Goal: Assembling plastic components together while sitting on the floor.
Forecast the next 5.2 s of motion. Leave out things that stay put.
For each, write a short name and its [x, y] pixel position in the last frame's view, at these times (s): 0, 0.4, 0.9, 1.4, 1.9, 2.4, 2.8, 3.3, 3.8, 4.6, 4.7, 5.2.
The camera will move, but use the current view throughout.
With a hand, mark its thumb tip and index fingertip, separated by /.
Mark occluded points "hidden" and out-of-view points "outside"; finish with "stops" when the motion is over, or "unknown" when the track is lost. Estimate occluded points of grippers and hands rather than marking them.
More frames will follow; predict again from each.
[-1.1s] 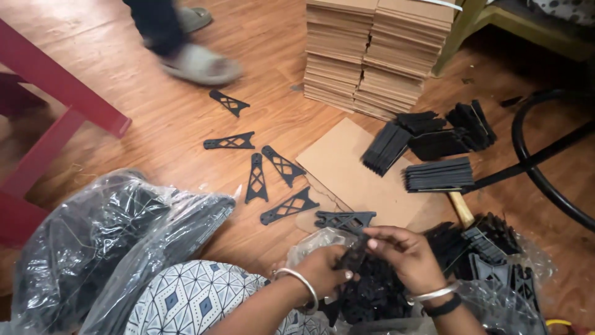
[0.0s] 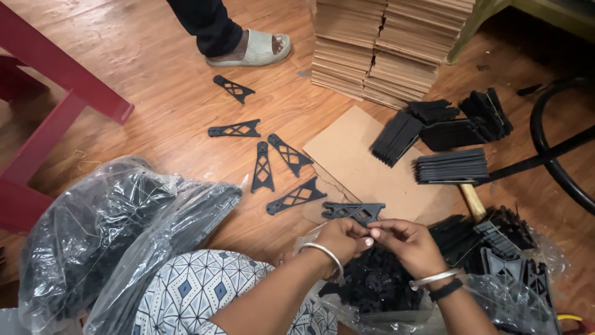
black plastic lattice bracket: [363, 238] [366, 244] [360, 272] [369, 267] [279, 162] [261, 142] stops
black plastic lattice bracket: [356, 210] [356, 210] [356, 210] [356, 210] [356, 210] [356, 210] [346, 210] [373, 224] [378, 232] [381, 236] [380, 238] [367, 263]
left hand: [372, 242]/[369, 240] [372, 241]/[364, 240] [366, 229]/[364, 229] [367, 229]/[362, 228] [274, 148]/[267, 158] [336, 212]/[316, 207] [330, 189]/[333, 188] [370, 214]/[374, 213] [372, 233]/[378, 224] [380, 231]/[382, 227] [378, 231]/[382, 226] [374, 238]/[376, 230]
right hand: [379, 235]/[371, 226] [371, 232]/[378, 229] [377, 233]/[374, 237] [373, 236]/[383, 241] [366, 271]/[374, 252] [378, 274]/[378, 264] [376, 250]/[383, 255] [373, 242]/[377, 239] [402, 221]/[400, 199] [399, 214]/[400, 203] [398, 215]/[393, 200] [392, 221]/[384, 213]

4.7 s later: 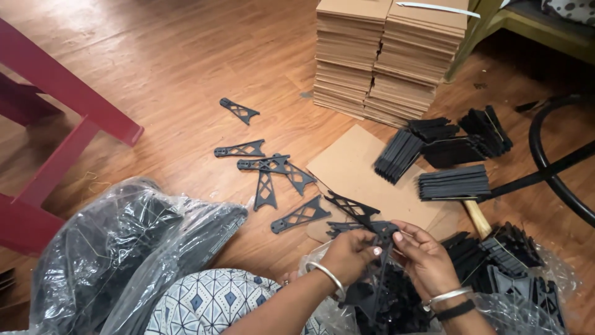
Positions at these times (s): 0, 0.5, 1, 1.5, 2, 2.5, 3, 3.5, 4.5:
black plastic lattice bracket: [383, 259] [370, 284] [335, 316] [334, 314] [340, 301] [354, 292] [358, 277] [247, 164] [225, 160]
left hand: [380, 251]/[384, 246] [377, 258]/[379, 251] [348, 302]/[341, 301] [355, 284]/[350, 283] [369, 274]/[357, 270] [366, 254]/[361, 254] [361, 242]/[357, 243] [301, 178]/[280, 184] [372, 323]/[366, 301]
right hand: [400, 235]/[394, 220] [395, 240]/[386, 232] [362, 276]/[354, 272] [363, 276]/[354, 271] [370, 262]/[372, 263] [376, 249]/[372, 257] [373, 247]/[378, 255] [350, 218]/[359, 205] [388, 302]/[393, 291]

